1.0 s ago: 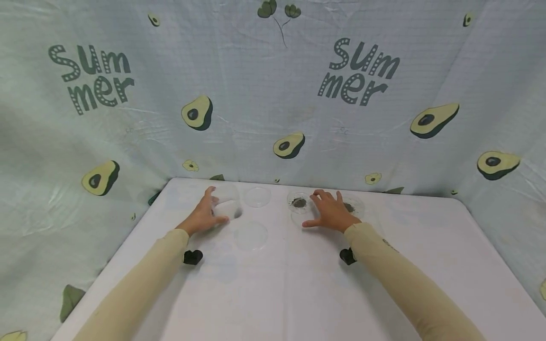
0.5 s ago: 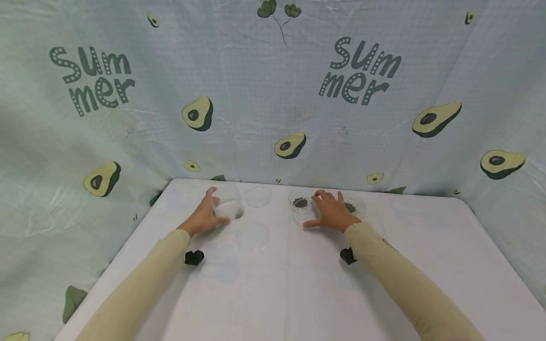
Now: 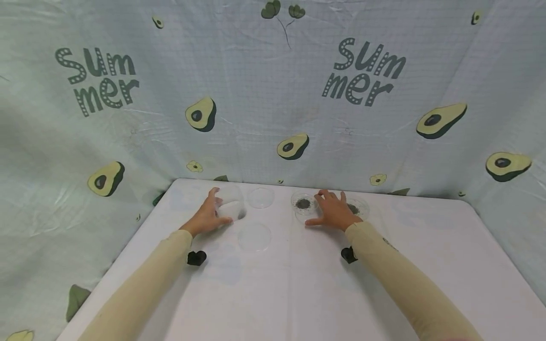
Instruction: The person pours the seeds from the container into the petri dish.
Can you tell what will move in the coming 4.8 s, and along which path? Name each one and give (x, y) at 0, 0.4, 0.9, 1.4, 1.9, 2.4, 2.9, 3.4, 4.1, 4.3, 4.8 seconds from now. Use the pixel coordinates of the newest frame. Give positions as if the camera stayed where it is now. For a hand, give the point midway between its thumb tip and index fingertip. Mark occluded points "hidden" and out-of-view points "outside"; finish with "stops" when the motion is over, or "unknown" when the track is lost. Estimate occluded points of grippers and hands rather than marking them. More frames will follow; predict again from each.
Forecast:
clear petri dish lid: (310, 212) (309, 210) (307, 208) (306, 205) stops
right hand: (307, 210) (306, 209) (305, 208) (305, 205) (304, 203) (303, 202) (302, 203) (303, 203) (302, 204) (302, 203) (299, 200)

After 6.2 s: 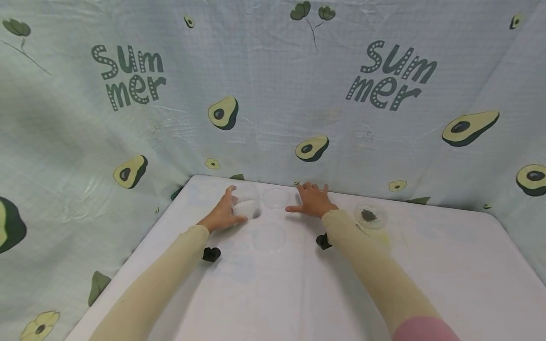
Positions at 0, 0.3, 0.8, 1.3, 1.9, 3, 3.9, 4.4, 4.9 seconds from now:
clear plastic seed container: (247, 203) (247, 202) (246, 203) (246, 204) (246, 203) (246, 199) (252, 191) (257, 188) (261, 187)
left hand: (238, 201) (237, 202) (237, 202) (237, 202) (238, 202) (238, 197) (241, 188) (245, 185) (249, 182)
right hand: (288, 198) (283, 197) (278, 196) stops

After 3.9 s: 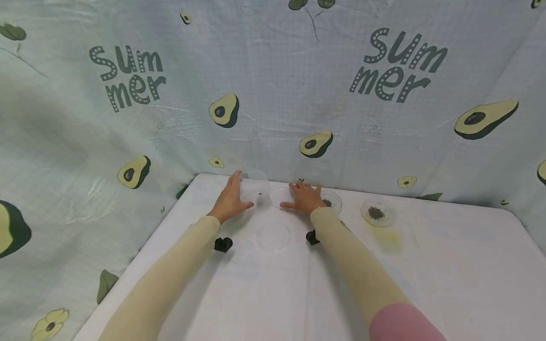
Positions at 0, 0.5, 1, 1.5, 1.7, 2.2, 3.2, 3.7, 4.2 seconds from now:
clear plastic seed container: (254, 189) (259, 187) (264, 186) (268, 185) (268, 185) (269, 183) (273, 184) stops
left hand: (244, 187) (248, 184) (252, 181) (255, 179) (257, 178) (263, 178) (271, 178) (274, 176) (278, 176)

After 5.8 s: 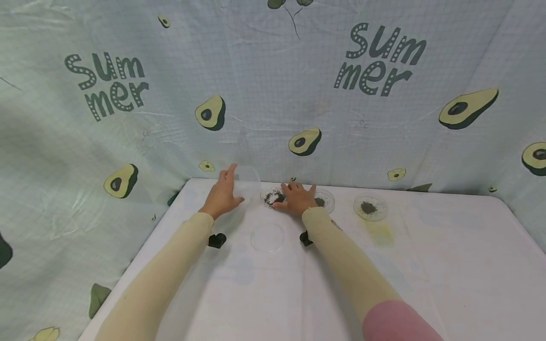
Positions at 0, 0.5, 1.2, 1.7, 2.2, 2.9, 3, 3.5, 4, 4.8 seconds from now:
clear plastic seed container: (247, 186) (243, 193) stops
left hand: (236, 181) (234, 190) stops

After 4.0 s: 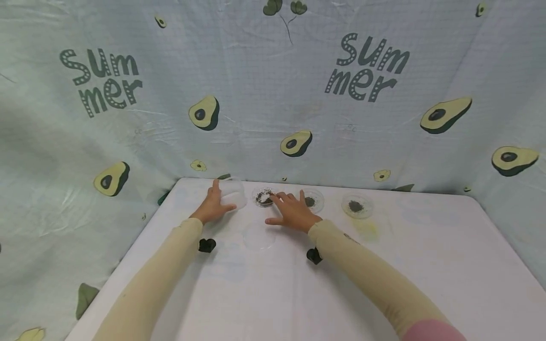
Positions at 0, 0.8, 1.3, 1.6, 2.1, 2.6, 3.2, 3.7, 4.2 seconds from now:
clear petri dish lid: (258, 236) (258, 236) (258, 236) (258, 236) (261, 235) (263, 229) (269, 219) stops
right hand: (265, 209) (258, 222) (254, 230) (256, 233) (258, 235) (260, 225) (265, 215) stops

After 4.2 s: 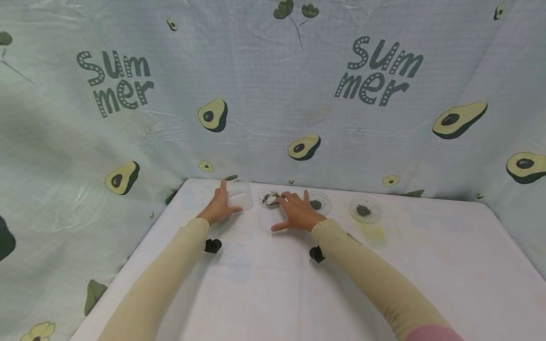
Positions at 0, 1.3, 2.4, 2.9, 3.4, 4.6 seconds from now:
clear petri dish lid: (274, 218) (275, 212) (274, 205) (273, 202) stops
right hand: (270, 214) (272, 210) (272, 205) (271, 202) stops

